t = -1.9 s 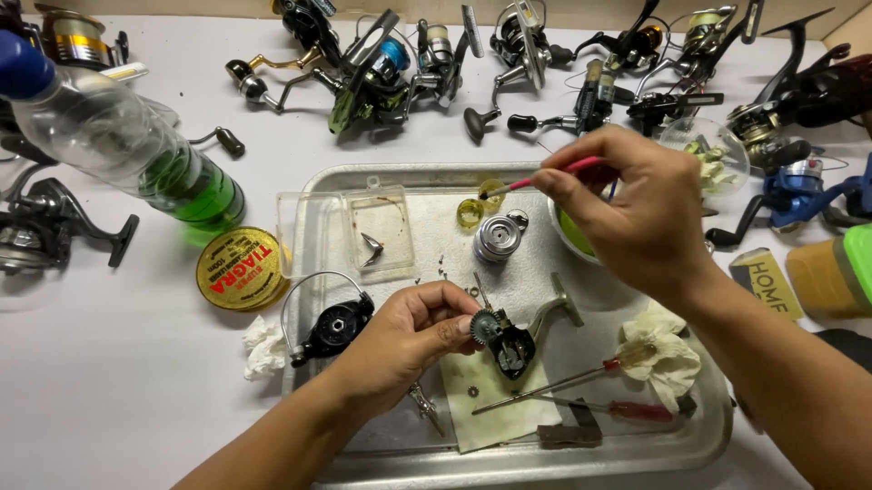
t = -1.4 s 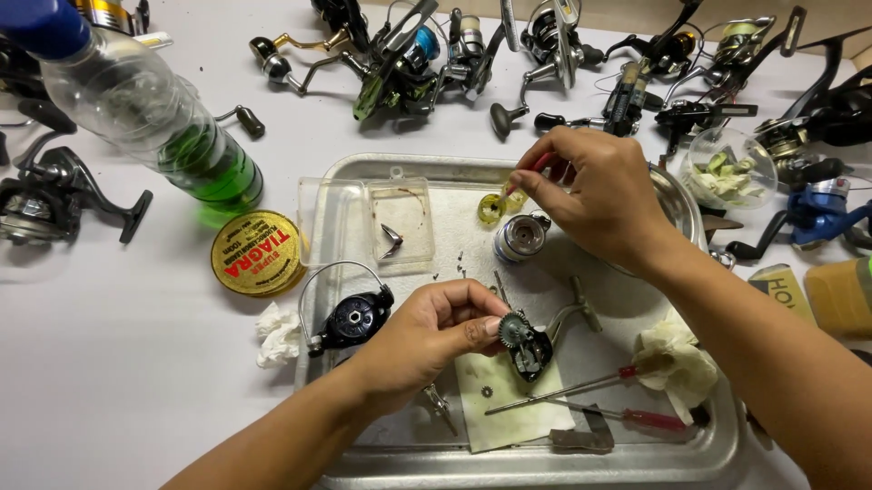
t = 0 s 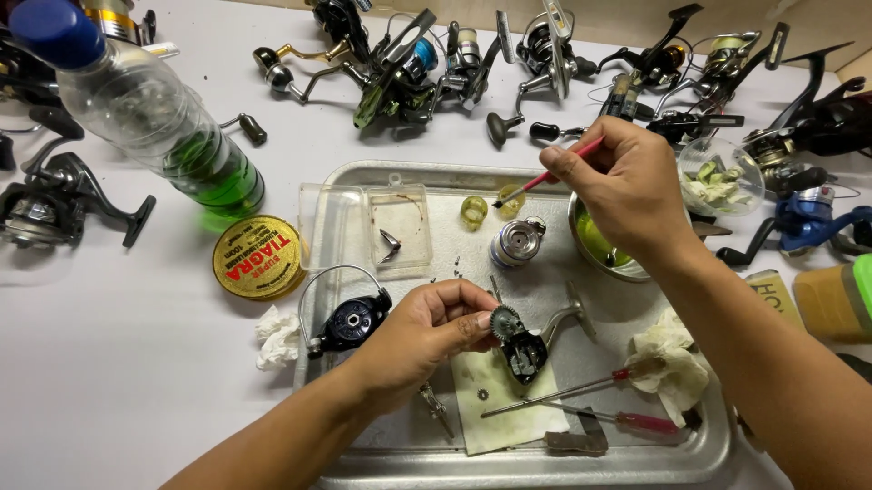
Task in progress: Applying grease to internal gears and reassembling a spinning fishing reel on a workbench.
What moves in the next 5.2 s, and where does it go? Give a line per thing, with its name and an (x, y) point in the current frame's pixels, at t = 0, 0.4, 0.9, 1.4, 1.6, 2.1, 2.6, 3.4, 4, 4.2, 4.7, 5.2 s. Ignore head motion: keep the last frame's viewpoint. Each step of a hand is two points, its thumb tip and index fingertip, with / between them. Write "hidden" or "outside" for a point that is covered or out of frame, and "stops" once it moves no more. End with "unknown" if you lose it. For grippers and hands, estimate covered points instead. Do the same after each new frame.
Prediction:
red-handled small brush: (549, 173) (652, 275) (637, 334) (626, 335) (620, 330) (633, 336) (639, 334) (644, 336) (626, 347) (623, 349) stops
toothed metal drive gear: (505, 323) (507, 322) (515, 347) (514, 348) (514, 347) (513, 348) (514, 351) (514, 348) (509, 338) stops
left hand: (491, 321)/(497, 315) (492, 321)/(496, 315) (504, 343)/(509, 338) (506, 345)/(510, 339) (505, 344)/(511, 340) (508, 346)/(510, 339) (507, 348)/(508, 341) (508, 344)/(508, 341) (502, 340)/(502, 331) (501, 339)/(499, 328) stops
right hand: (546, 153)/(571, 173) (692, 257)/(689, 268) (662, 347)/(660, 326) (641, 345)/(645, 330) (630, 342)/(640, 327) (646, 343)/(656, 328) (644, 336)/(658, 328) (650, 334)/(662, 329) (626, 345)/(640, 339) (627, 348)/(640, 342) (635, 347)/(650, 341) (628, 350)/(642, 347)

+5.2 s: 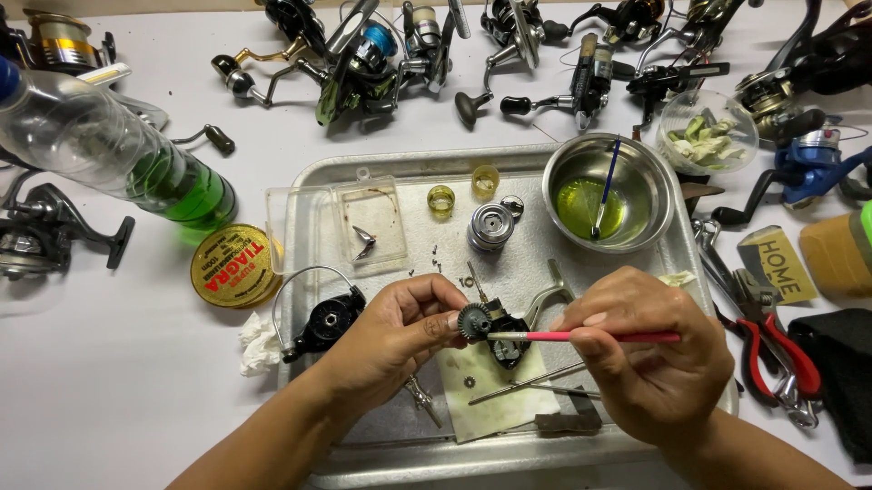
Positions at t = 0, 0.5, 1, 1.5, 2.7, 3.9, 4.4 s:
red-handled small brush: (575, 336) (576, 333) (589, 328) (603, 316) (591, 319) (603, 319) (600, 321)
toothed metal drive gear: (474, 321) (473, 322) (472, 324) (471, 327) (470, 322) (475, 334) (477, 347)
left hand: (464, 324)/(464, 313) (464, 326)/(465, 315) (463, 327)/(464, 318) (462, 329)/(462, 318) (460, 325)/(460, 313) (464, 334)/(467, 325) (468, 345)/(474, 340)
right hand: (580, 332)/(595, 328) (577, 330)/(595, 330) (596, 324)/(613, 320) (611, 316)/(635, 309) (601, 326)/(610, 315) (621, 326)/(631, 315) (618, 328)/(629, 317)

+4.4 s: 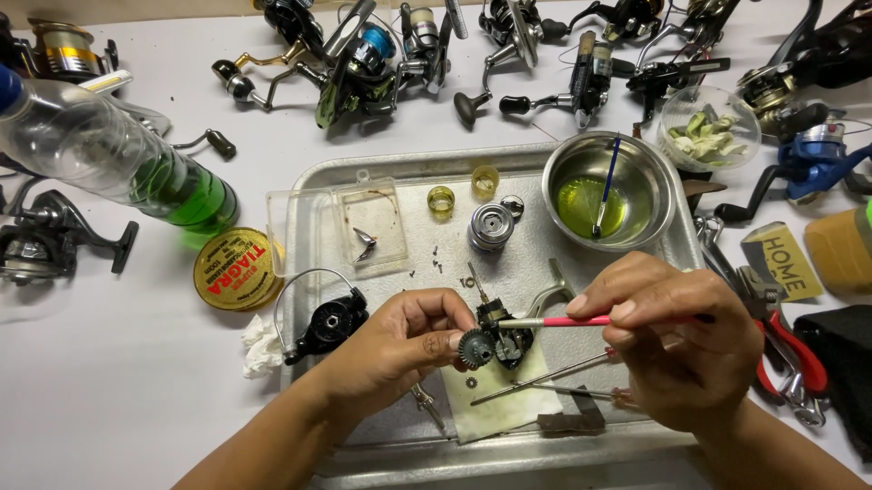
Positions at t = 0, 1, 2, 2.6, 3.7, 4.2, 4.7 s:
red-handled small brush: (597, 321) (577, 329) (573, 308) (589, 311) (585, 307) (571, 315) (597, 312)
toothed metal drive gear: (476, 348) (478, 347) (480, 319) (479, 325) stops
left hand: (466, 347)/(472, 341) (469, 342)/(477, 339) (467, 317)/(474, 310) (466, 324)/(476, 318) (468, 336)/(481, 330) (468, 333)/(480, 330) (472, 326)/(473, 323)
right hand: (614, 329)/(626, 317) (586, 336)/(592, 328) (598, 314)/(603, 298) (611, 316)/(622, 305) (598, 306)/(615, 289) (591, 316)/(599, 302) (602, 317)/(621, 305)

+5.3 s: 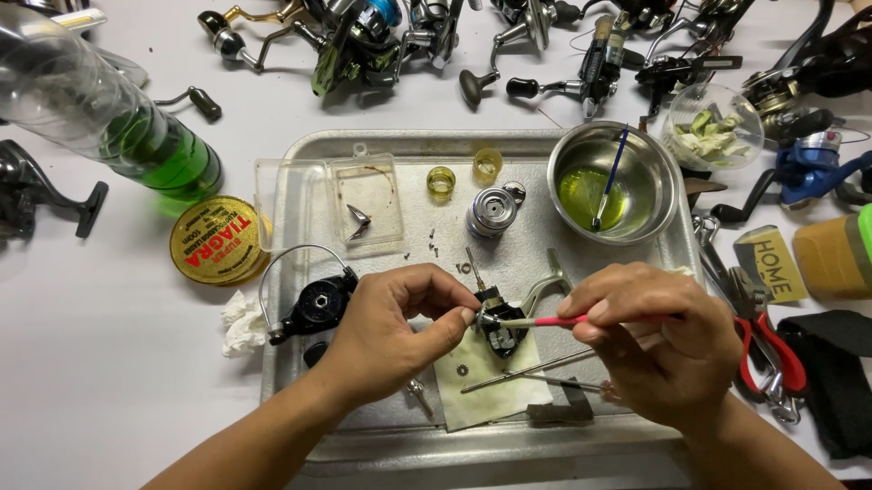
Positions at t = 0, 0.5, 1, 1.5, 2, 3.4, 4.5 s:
red-handled small brush: (579, 321) (578, 327) (597, 319) (565, 335) (563, 326) (589, 325) (584, 323)
toothed metal drive gear: (484, 317) (483, 317) (473, 304) (473, 299) (474, 301) (474, 337) (473, 302)
left hand: (474, 313)/(476, 313) (473, 312)/(475, 312) (460, 300)/(464, 295) (460, 297)/(461, 290) (461, 297)/(462, 290) (463, 331)/(460, 325) (460, 301)/(455, 297)
right hand: (580, 324)/(604, 320) (601, 335)/(606, 335) (611, 323)/(622, 322) (591, 359)/(596, 356) (589, 348)/(598, 348) (624, 328)/(645, 323) (605, 348)/(615, 341)

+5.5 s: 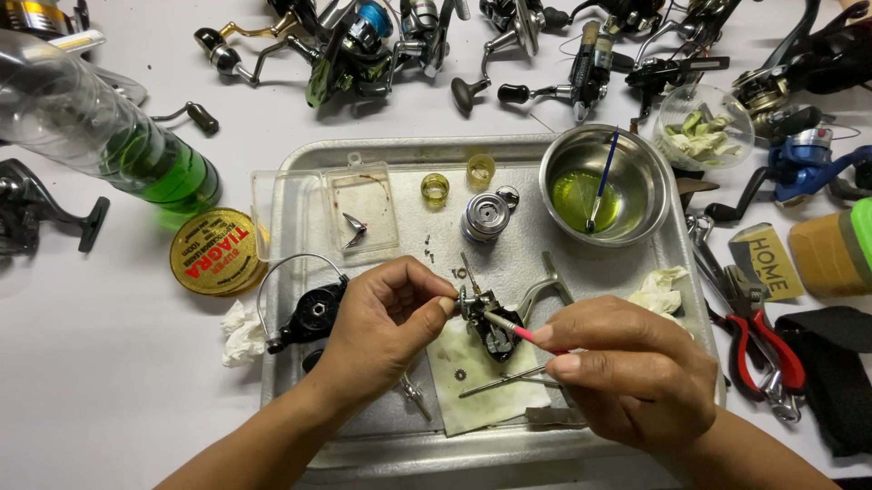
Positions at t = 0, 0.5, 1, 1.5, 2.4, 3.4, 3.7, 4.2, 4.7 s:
red-handled small brush: (548, 344) (549, 341) (549, 346) (574, 346) (543, 146) (390, 167) stops
toothed metal drive gear: (466, 305) (468, 307) (467, 306) (461, 314) (485, 355) (473, 338) (464, 325) (482, 335) (479, 337)
left hand: (454, 304)/(449, 300) (456, 306)/(450, 302) (455, 305)/(450, 301) (445, 311)/(446, 307) (470, 352)/(467, 346) (456, 332)/(451, 327) (449, 317)/(446, 313) (465, 331)/(468, 331) (460, 346)/(466, 338)
right hand: (564, 370)/(565, 364) (570, 362)/(577, 360) (566, 367)/(573, 365) (607, 364)/(625, 362) (528, 148)/(551, 98) (364, 153)/(338, 111) (545, 186)/(540, 180) (547, 293)/(527, 280) (544, 320)/(532, 305)

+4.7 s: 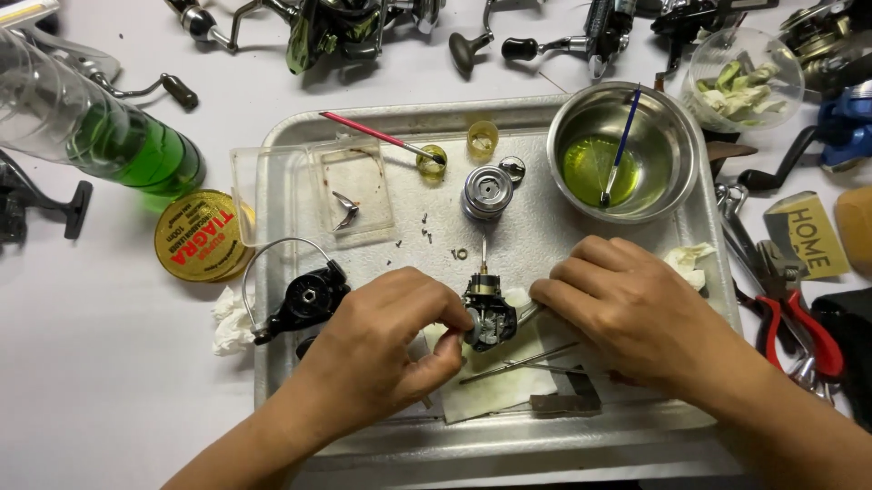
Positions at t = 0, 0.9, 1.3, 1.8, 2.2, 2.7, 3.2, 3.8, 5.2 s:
toothed metal drive gear: (476, 327) (472, 326) (474, 324) (496, 330) (482, 344) (467, 349) (465, 329) (463, 316) (467, 310)
open black reel body with silver foot: (492, 320) (481, 327) (485, 326) (500, 326) (485, 338) (473, 340) (468, 322) (467, 309) (465, 313)
left hand: (455, 336)/(461, 329) (456, 334)/(460, 332) (455, 319)/(448, 309) (442, 305)/(476, 281) (436, 332)/(480, 289) (450, 327)/(461, 301) (447, 317)/(445, 288) (448, 309)/(443, 282) (450, 305)/(433, 292)
right hand: (550, 304)/(537, 289) (519, 316)/(523, 305) (532, 318)/(530, 300) (551, 295)/(549, 272) (550, 274)/(526, 265) (533, 275)/(507, 270) (512, 283)/(507, 276) (473, 338)/(468, 313) (479, 312)/(471, 302)

